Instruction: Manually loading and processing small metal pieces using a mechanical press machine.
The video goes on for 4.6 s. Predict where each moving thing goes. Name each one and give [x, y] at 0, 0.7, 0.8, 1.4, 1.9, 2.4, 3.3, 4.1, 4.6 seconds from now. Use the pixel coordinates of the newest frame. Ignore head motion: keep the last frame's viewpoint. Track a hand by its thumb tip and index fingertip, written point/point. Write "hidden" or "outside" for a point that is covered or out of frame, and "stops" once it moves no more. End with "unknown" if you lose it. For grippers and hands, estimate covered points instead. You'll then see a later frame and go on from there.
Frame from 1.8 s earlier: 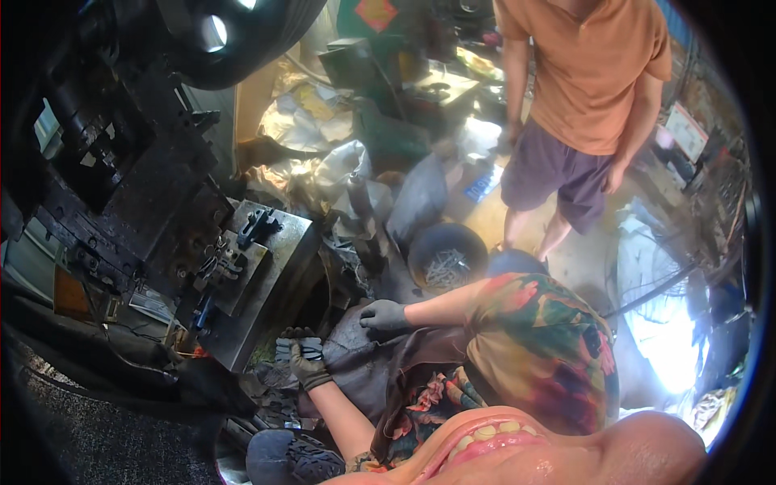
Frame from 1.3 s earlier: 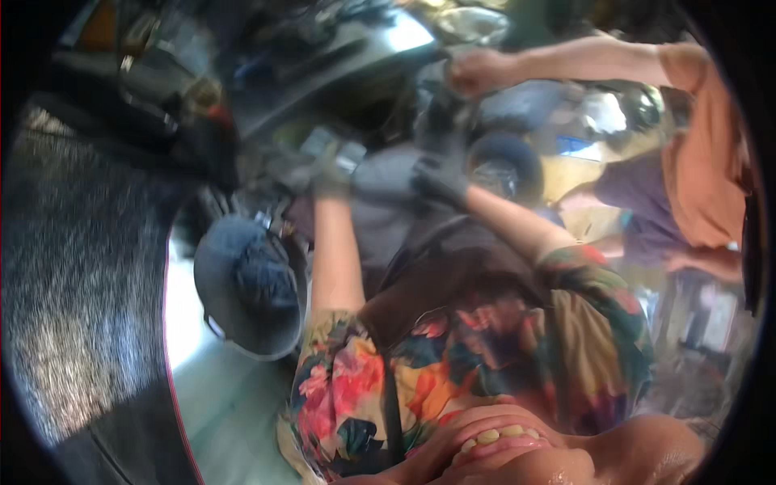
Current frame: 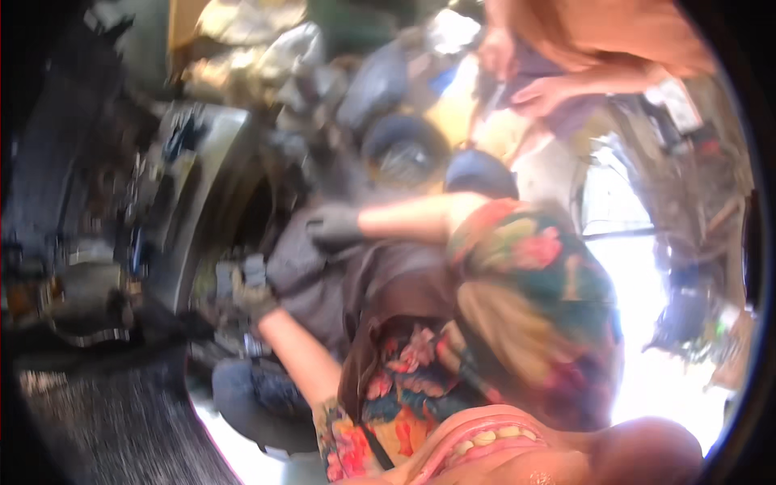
bunch of flat metal strips: [242, 274] [240, 272] [241, 275] [244, 275] [243, 276] [246, 283] [244, 280] [246, 303] [243, 316]
left hand: [249, 268]/[235, 266] [231, 265]/[223, 255] [232, 269]/[224, 257] [238, 270]/[227, 264] [236, 266]/[228, 262] [238, 273]/[229, 265] [237, 272]/[226, 267] [240, 297]/[233, 287] [235, 312]/[233, 299]
right hand: [308, 233]/[312, 238] [309, 239]/[309, 234] [309, 242]/[310, 237] [314, 236]/[317, 239] [314, 230]/[316, 232] [310, 235]/[314, 237] [159, 222]/[156, 210] [326, 100]/[344, 89] [322, 84]/[321, 82]

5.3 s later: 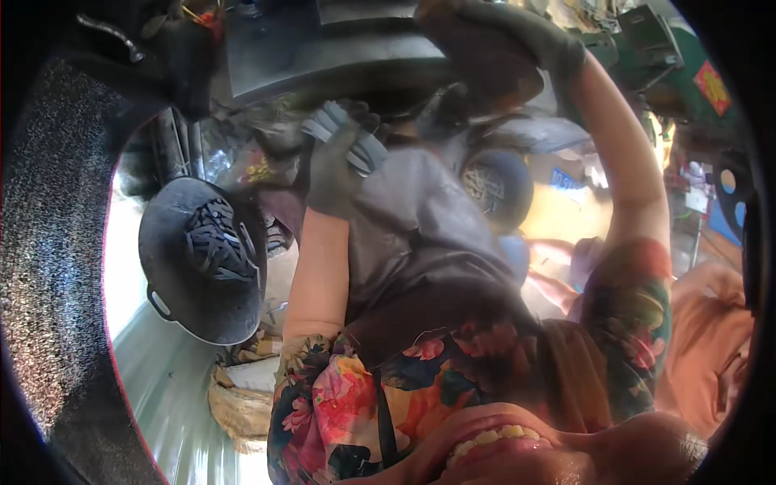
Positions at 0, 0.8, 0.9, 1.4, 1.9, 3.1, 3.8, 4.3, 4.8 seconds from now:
bunch of flat metal strips: [346, 136] [342, 137] [340, 137] [338, 137] [338, 138] [328, 142] [349, 137] [354, 142] [361, 150]
dark brown oil bottle: [483, 51] [441, 38] [441, 39] [452, 40] [482, 40] [530, 77] [552, 108] stops
left hand: [354, 125]/[348, 103] [353, 125]/[345, 102] [352, 125]/[344, 102] [349, 125]/[343, 102] [347, 127]/[339, 103] [316, 136]/[322, 121] [369, 142]/[366, 124] [370, 137]/[363, 121] [373, 135]/[371, 116]
right hand: [469, 10]/[452, 20] outside/[441, 8] outside/[440, 8] outside/[441, 12] outside/[457, 11] [523, 75]/[521, 73] [395, 165]/[402, 156] [398, 168]/[409, 160] [423, 114]/[417, 110]

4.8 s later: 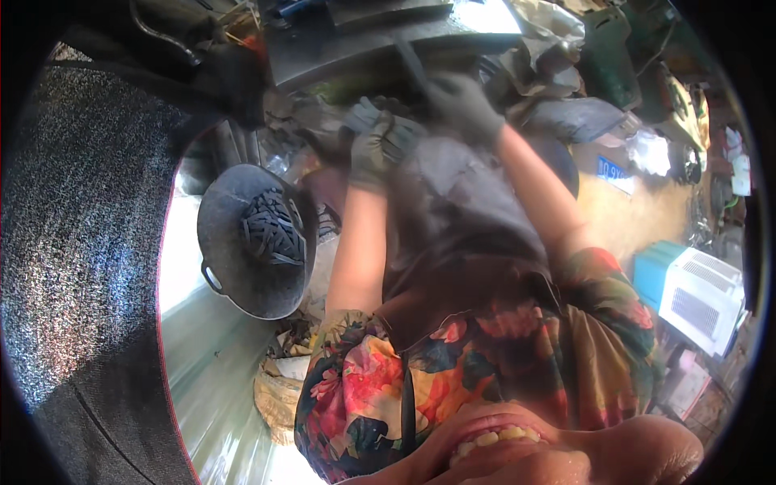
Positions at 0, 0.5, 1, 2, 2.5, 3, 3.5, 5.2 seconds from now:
bunch of flat metal strips: [383, 126] [378, 131] [376, 125] [376, 118] [370, 128] [364, 131] [361, 135] [390, 131]
flat metal strip: hidden hidden hidden [392, 104] [413, 12] hidden hidden hidden
left hand: [391, 112]/[388, 97] [381, 121]/[384, 111] [381, 118]/[378, 97] [373, 114]/[373, 96] [369, 115]/[370, 98] [366, 123]/[376, 107] [362, 120]/[356, 103] [377, 126]/[382, 113]
right hand: [425, 83]/[422, 84] outside [421, 73]/[416, 87] [426, 112]/[413, 104] [419, 7]/[415, 19] outside [456, 36]/[437, 36] [568, 175]/[563, 170]

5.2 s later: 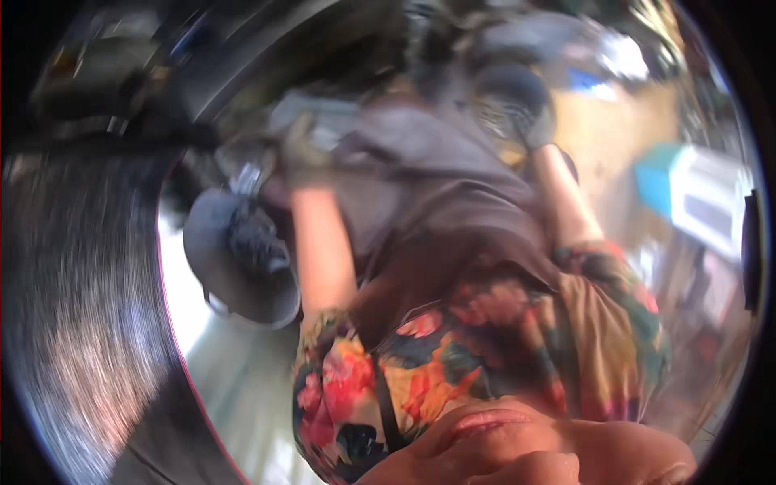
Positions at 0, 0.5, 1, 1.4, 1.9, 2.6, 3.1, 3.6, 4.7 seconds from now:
bunch of flat metal strips: [313, 119] [307, 120] [289, 126] [290, 123] [287, 122] [289, 126] [285, 133] [291, 129] [287, 127]
flat metal strip: hidden hidden [281, 18] [263, 6] hidden hidden hidden hidden hidden
flat metal strip: hidden hidden hidden hidden hidden outside [252, 8] hidden hidden
left hand: [297, 120]/[299, 105] [319, 112]/[320, 98] [298, 113]/[293, 99] [293, 114]/[291, 100] [289, 116]/[286, 101] [299, 116]/[288, 100] stops
right hand: [520, 92]/[513, 88] [290, 100]/[306, 90] [311, 17]/[300, 26] [271, 2]/[269, 10] outside [302, 4]/[291, 9] outside outside outside

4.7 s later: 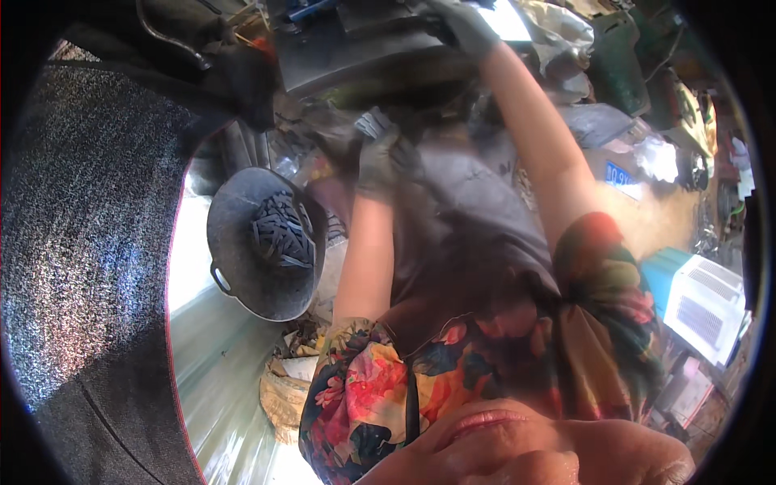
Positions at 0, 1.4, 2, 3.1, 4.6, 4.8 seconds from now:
right hand: outside/[426, 2] [441, 58]/[435, 68] outside [446, 29]/[437, 38] [475, 59]/[458, 61] [433, 3]/[424, 11]

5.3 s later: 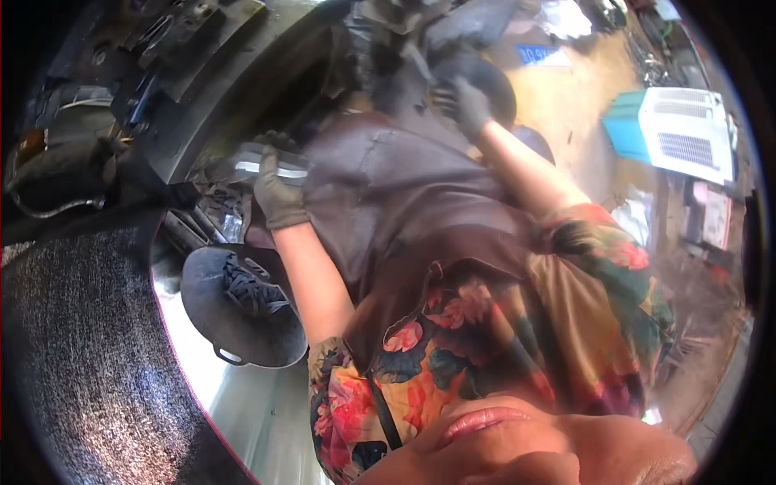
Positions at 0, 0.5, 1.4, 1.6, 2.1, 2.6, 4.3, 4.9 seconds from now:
bunch of flat metal strips: [272, 164] [286, 136] [288, 142] [277, 150] [266, 158] [269, 150] [283, 136] [292, 148]
flat metal strip: hidden hidden hidden hidden [271, 115] [241, 12] hidden hidden
left hand: [268, 147]/[266, 135] [297, 135]/[291, 119] [286, 131]/[282, 112] [277, 145]/[273, 126] [267, 140]/[259, 131] [273, 136]/[261, 129] [282, 128]/[274, 119] [291, 139]/[292, 129]
right hand: [454, 77]/[440, 84] [290, 117]/[299, 102] outside/[229, 6] [225, 17]/[225, 27] [297, 124]/[302, 122] [254, 13]/[252, 23] outside/[242, 7] [422, 80]/[415, 87]

